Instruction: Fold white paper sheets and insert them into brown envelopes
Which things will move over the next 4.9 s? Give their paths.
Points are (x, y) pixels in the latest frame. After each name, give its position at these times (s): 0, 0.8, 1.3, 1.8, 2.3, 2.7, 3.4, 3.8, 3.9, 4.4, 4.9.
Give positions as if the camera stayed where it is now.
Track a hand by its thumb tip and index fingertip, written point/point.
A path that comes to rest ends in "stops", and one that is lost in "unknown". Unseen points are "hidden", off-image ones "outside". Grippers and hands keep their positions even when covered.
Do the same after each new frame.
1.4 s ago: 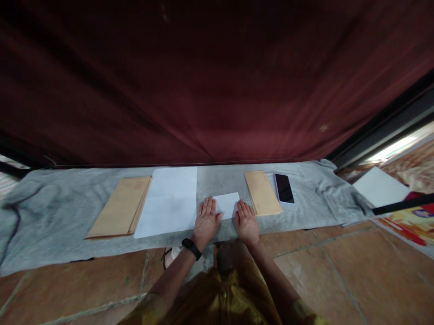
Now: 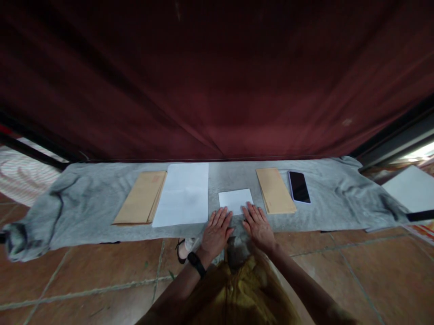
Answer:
left hand: (232, 229)/(233, 215) (230, 229)/(229, 214) (171, 209)/(169, 199) (237, 233)/(236, 215) (237, 237)/(235, 217) (231, 236)/(230, 216) (229, 234)/(226, 217) stops
right hand: (244, 223)/(242, 208) (247, 229)/(242, 215) (246, 228)/(242, 214) (244, 219)/(239, 208) (233, 213)/(229, 202) (241, 211)/(239, 200) (222, 212)/(219, 204) (222, 207)/(218, 199) (224, 208)/(220, 199) (244, 209)/(241, 199) (249, 215)/(246, 203)

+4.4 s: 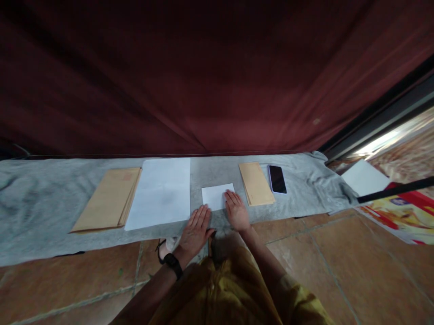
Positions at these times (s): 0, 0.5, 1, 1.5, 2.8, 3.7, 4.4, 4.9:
folded white paper sheet: (219, 197) (219, 197) (219, 197) (219, 197) (221, 207) (223, 207) (220, 198) (221, 204)
left hand: (212, 228)/(210, 211) (212, 228)/(211, 211) (216, 224)/(214, 209) (211, 216)/(212, 205) (210, 192)/(208, 195) (209, 205)/(208, 208) (206, 198)/(208, 194) (200, 209)/(206, 202)
right hand: (227, 204)/(224, 194) (231, 210)/(229, 198) (225, 221)/(221, 210) (229, 219)/(225, 208) (235, 198)/(232, 201) (237, 200)/(235, 203) (237, 206)/(229, 200) (235, 215)/(227, 207)

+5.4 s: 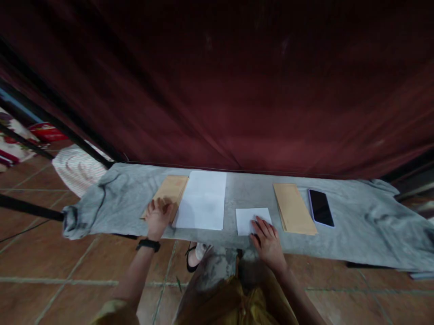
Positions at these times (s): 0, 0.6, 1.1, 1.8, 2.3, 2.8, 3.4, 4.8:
brown envelope: (167, 197) (166, 197) (153, 197) (202, 215) (206, 223) (210, 224) (218, 225) (213, 224)
left hand: (171, 205)/(163, 198) (162, 207)/(149, 202) (149, 207)/(145, 209) (216, 228)/(210, 222) (220, 235)/(217, 233) (221, 247)/(224, 213) (216, 249)/(222, 208) (216, 243)/(223, 211)
right hand: (253, 236)/(251, 223) (252, 235)/(251, 220) (251, 234)/(253, 219) (230, 229)/(228, 224) (228, 226)/(226, 226) (231, 228)/(227, 228) (234, 229)/(231, 228) (235, 221)/(234, 221)

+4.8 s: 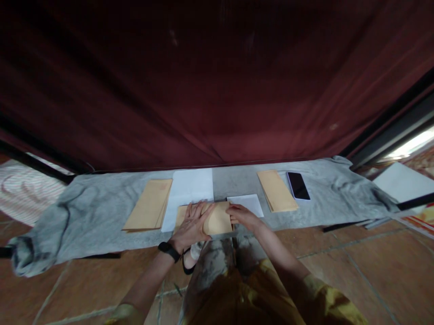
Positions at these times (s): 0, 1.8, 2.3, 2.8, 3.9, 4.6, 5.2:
brown envelope: (205, 219) (209, 221) (212, 221) (199, 213) (196, 214) (197, 214) (195, 216)
left hand: (211, 238)/(213, 206) (213, 238)/(221, 208) (214, 240)/(223, 209) (203, 228)/(207, 197) (195, 231)/(202, 200) stops

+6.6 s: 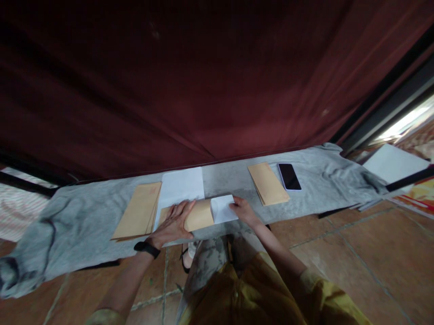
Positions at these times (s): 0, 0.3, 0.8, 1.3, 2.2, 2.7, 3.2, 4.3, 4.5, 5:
brown envelope: (187, 218) (187, 218) (189, 218) (192, 217) (191, 218) (191, 218) hidden (226, 191) stops
left hand: (190, 236)/(194, 202) (190, 236)/(195, 202) (192, 237)/(197, 202) (192, 237)/(197, 203) (194, 237)/(199, 207) (204, 236)/(210, 218) unknown
right hand: (231, 207)/(228, 208) (225, 211)/(221, 211) (220, 211)/(218, 214) (217, 212)/(214, 214) (217, 213)/(217, 212) (218, 212)/(218, 210) (220, 202)/(217, 201) unknown

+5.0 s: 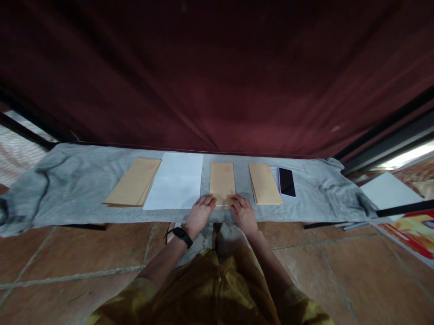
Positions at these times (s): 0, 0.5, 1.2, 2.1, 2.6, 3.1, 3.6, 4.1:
left hand: (213, 207)/(218, 202) (211, 209)/(218, 204) (214, 206)/(216, 204) (217, 213)/(223, 205) (226, 223)/(227, 208) (221, 221)/(226, 208) (220, 222)/(219, 207) (222, 221)/(223, 206)
right hand: (233, 207)/(229, 201) (231, 206)/(229, 204) (232, 205)/(230, 204) (233, 203)/(232, 203) (233, 205)/(230, 202) (226, 218)/(222, 206) (229, 217)/(227, 205) (231, 217)/(230, 205)

